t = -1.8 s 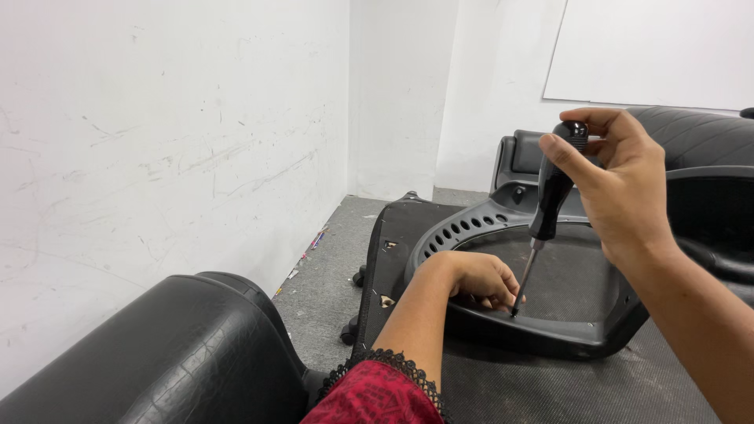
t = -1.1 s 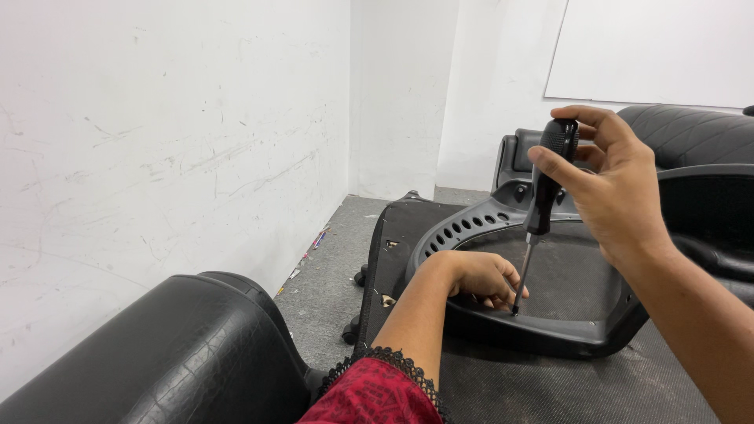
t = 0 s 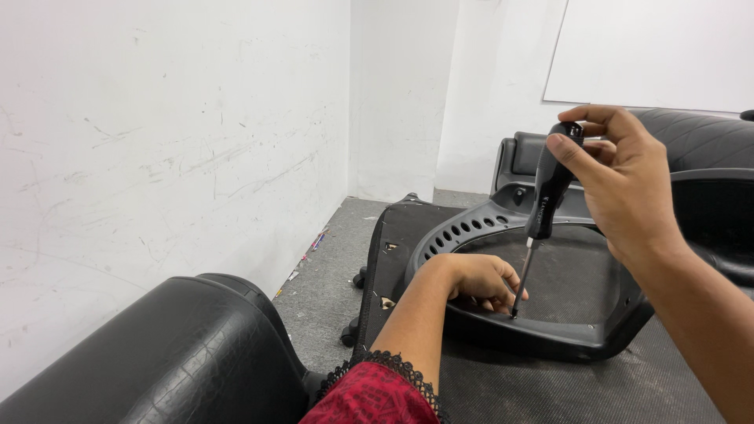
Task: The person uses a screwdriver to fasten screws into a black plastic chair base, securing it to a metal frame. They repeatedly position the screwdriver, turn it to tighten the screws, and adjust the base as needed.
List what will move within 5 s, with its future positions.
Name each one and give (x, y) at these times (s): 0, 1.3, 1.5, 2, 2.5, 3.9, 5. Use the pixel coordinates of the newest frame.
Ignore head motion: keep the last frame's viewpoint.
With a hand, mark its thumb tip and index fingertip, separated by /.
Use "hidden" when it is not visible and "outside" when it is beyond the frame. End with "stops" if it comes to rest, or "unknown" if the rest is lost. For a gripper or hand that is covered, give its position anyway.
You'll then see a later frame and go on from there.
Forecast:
black-handled screwdriver: (543, 212) (547, 212) (545, 210) (539, 211) (545, 211) (521, 210) (531, 211)
right hand: (554, 141)/(563, 121) (542, 158)/(564, 124) (553, 152)/(576, 116) (535, 163)/(565, 118) (533, 165)/(572, 122) (508, 190)/(531, 117) (519, 197)/(548, 117)

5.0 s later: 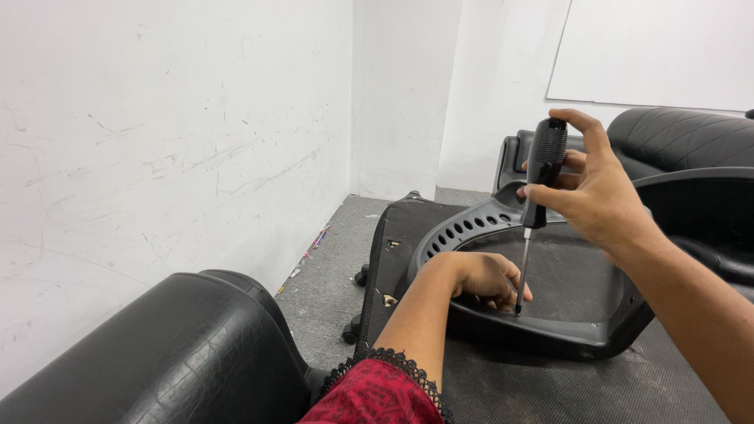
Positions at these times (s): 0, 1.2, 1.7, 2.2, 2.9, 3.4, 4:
black-handled screwdriver: (535, 210) (538, 211) (543, 210) (543, 213) (552, 211) (577, 204) (589, 202)
right hand: (523, 195)/(554, 115) (528, 199)/(570, 114) (520, 207)/(574, 110) (530, 207)/(572, 118) (548, 198)/(593, 121) (578, 193)/(638, 125) (589, 193)/(657, 123)

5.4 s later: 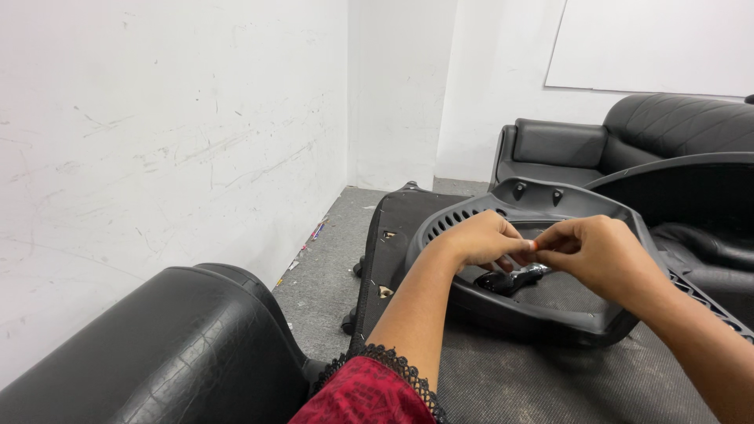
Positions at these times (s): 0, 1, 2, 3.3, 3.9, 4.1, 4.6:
small screw: (533, 247) (593, 260) (692, 281) hidden hidden hidden hidden
left hand: (531, 245)/(529, 258) (585, 260)/(588, 258) (688, 290)/(688, 282) (726, 280)/(736, 278) (710, 283)/(718, 284) (695, 264)/(697, 261) (594, 207)/(592, 204)
right hand: (535, 254)/(539, 246) (600, 268)/(606, 265) (707, 295)/(697, 291) (735, 320)/(734, 327) (706, 275)/(712, 272) (694, 265)/(691, 253) (633, 238)/(633, 231)

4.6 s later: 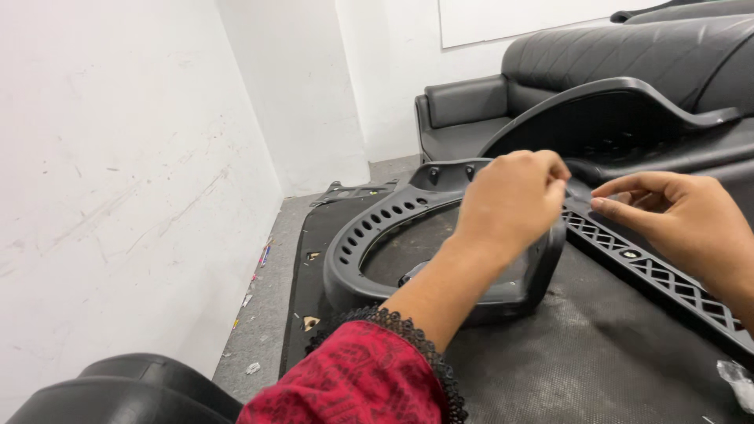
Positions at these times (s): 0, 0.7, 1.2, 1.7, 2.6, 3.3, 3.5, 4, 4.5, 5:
black-handled screwdriver: (415, 274) (521, 275) (521, 230) (575, 187) (612, 191) (619, 203) (616, 201) (614, 204) (618, 205) (620, 209)
black plastic loop frame with holes: (431, 203) (431, 203) (431, 203) (431, 203) (494, 210) (497, 210) stops
small screw: (428, 288) (428, 288) (428, 288) (428, 288) hidden hidden hidden (593, 299) (595, 295) (599, 298)
left hand: (560, 181)/(559, 179) (502, 241)/(495, 238) (499, 195)/(491, 215) (579, 256)/(539, 270) (560, 341)/(565, 289) (563, 343)/(566, 297) (562, 344)/(565, 302) (562, 344)/(549, 307) (561, 345)/(562, 304) (562, 347)/(564, 300)
right hand: (602, 211)/(603, 204) (525, 301)/(507, 263) (523, 247)/(526, 228) (581, 165)/(598, 141) (604, 157)/(650, 106) (607, 164)/(659, 111) (598, 159)/(654, 115) (589, 163)/(645, 110) (602, 166)/(655, 114) (602, 177)/(654, 121)

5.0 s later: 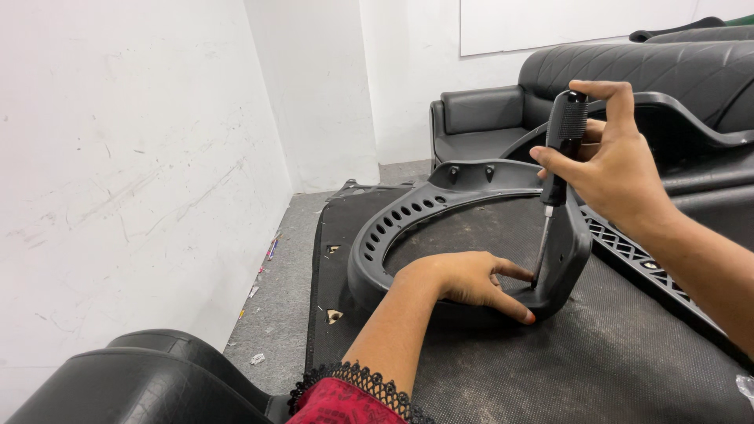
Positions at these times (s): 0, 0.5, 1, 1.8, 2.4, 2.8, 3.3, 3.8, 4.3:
black-handled screwdriver: (555, 186) (561, 190) (554, 183) (535, 182) (540, 182) (544, 181) (526, 187) (540, 187) (517, 195)
black plastic loop frame with holes: (449, 201) (446, 202) (447, 200) (441, 204) (440, 206) (442, 203) (446, 205) (445, 203) (422, 206)
small screw: (533, 289) (532, 287) (532, 287) (531, 286) (530, 288) (529, 285) (533, 289) (531, 292) (499, 303)
left hand: (527, 326)/(526, 277) (527, 325)/(528, 277) (527, 326)/(524, 281) (525, 319)/(518, 285) (523, 319)/(523, 283) (521, 318)/(508, 288) (525, 321)/(511, 289) (521, 321)/(509, 293) (480, 337)/(472, 301)
right hand: (539, 155)/(577, 95) (552, 150)/(586, 90) (546, 112)/(572, 85) (519, 117)/(531, 91) (538, 109)/(546, 89) (551, 106)/(554, 84) (503, 107)/(518, 102) (524, 101)/(539, 98) (512, 108)/(524, 100)

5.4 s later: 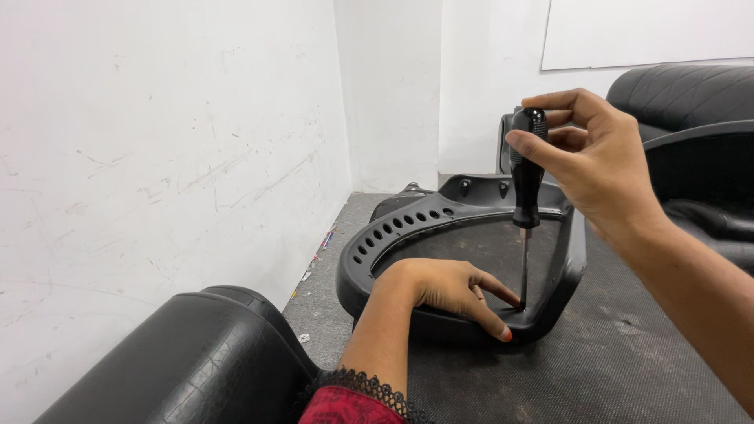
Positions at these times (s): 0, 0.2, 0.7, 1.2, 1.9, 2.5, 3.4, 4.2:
black-handled screwdriver: (527, 205) (539, 206) (545, 207) (571, 213) (548, 208) (550, 205) (547, 208) (561, 213)
left hand: (503, 342)/(511, 305) (507, 342)/(516, 306) (504, 343)/(511, 311) (495, 340)/(493, 312) (501, 338)/(499, 309) (515, 319)/(514, 294) (513, 308)/(524, 306) (511, 310)/(506, 306)
right hand: (517, 143)/(527, 113) (540, 137)/(547, 109) (537, 147)/(560, 115) (603, 154)/(612, 126) (557, 141)/(566, 116) (557, 137)/(562, 110) (552, 147)/(555, 114) (561, 155)/(588, 122)

